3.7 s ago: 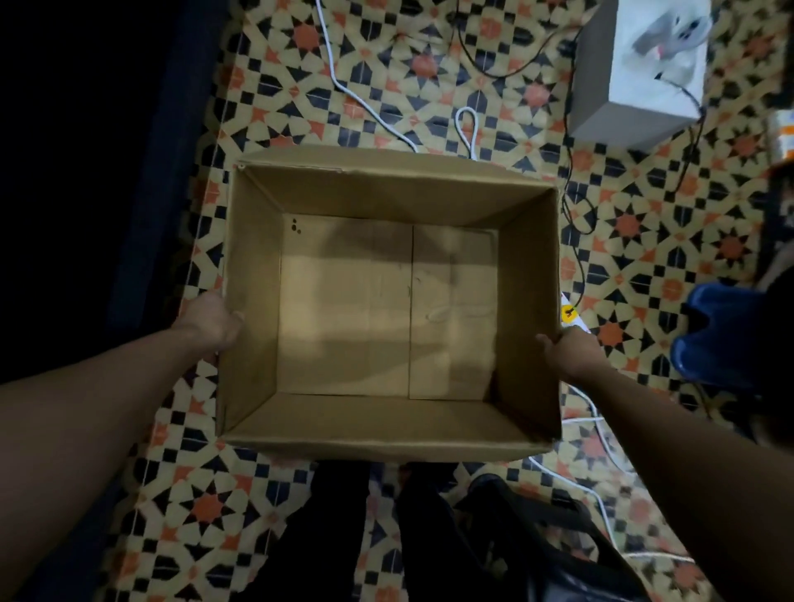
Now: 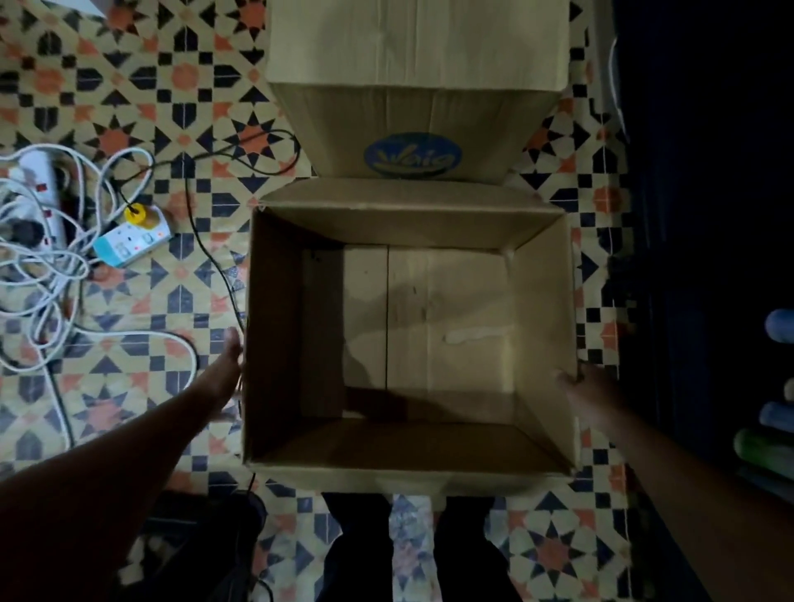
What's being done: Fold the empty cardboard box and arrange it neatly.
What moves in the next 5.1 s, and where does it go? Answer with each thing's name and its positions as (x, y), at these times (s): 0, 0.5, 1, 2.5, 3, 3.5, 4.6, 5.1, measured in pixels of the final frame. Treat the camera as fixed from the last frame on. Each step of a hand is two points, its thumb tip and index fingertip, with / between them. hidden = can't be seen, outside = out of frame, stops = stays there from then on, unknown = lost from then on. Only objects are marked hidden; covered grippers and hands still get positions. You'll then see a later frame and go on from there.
brown cardboard box with white label: (409, 338) (408, 335) (419, 340) (414, 336) (412, 341) (417, 360) (421, 323) (417, 326)
right hand: (556, 368)/(563, 371) (556, 446)/(557, 441) (579, 409)/(561, 424) (525, 284)/(533, 287) (538, 186)/(542, 198) (555, 224)/(558, 222) (555, 283)/(566, 237) (549, 453)/(554, 450)

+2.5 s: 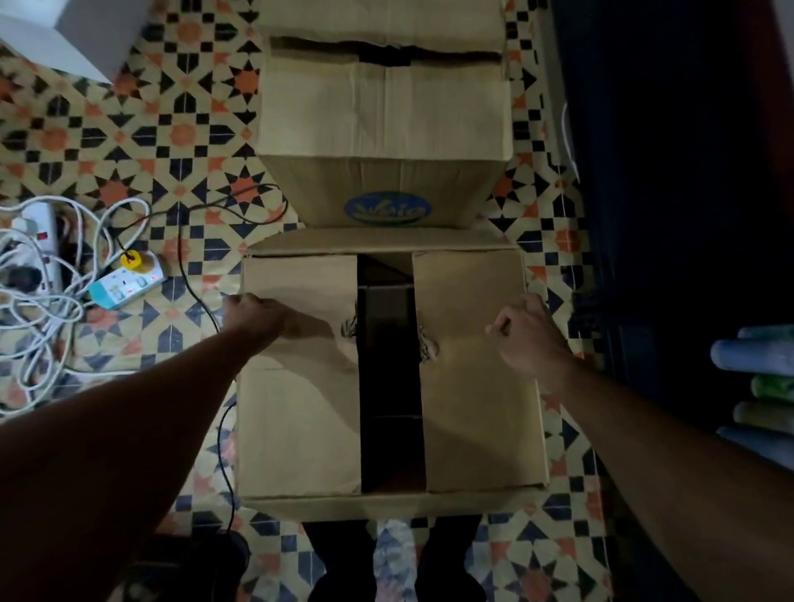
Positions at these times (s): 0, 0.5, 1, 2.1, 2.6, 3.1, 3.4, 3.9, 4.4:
brown cardboard box with white label: (391, 372) (391, 376) (393, 395) (396, 360) (395, 362) (397, 355) (397, 353) (397, 348) (397, 314)
right hand: (489, 323)/(497, 326) (498, 236)/(503, 245) (513, 269)/(517, 266) (517, 321)/(525, 280) (520, 481)/(526, 478) (587, 438)/(570, 437) (533, 397)/(537, 371) (536, 420)/(548, 392) (533, 380)/(541, 374)

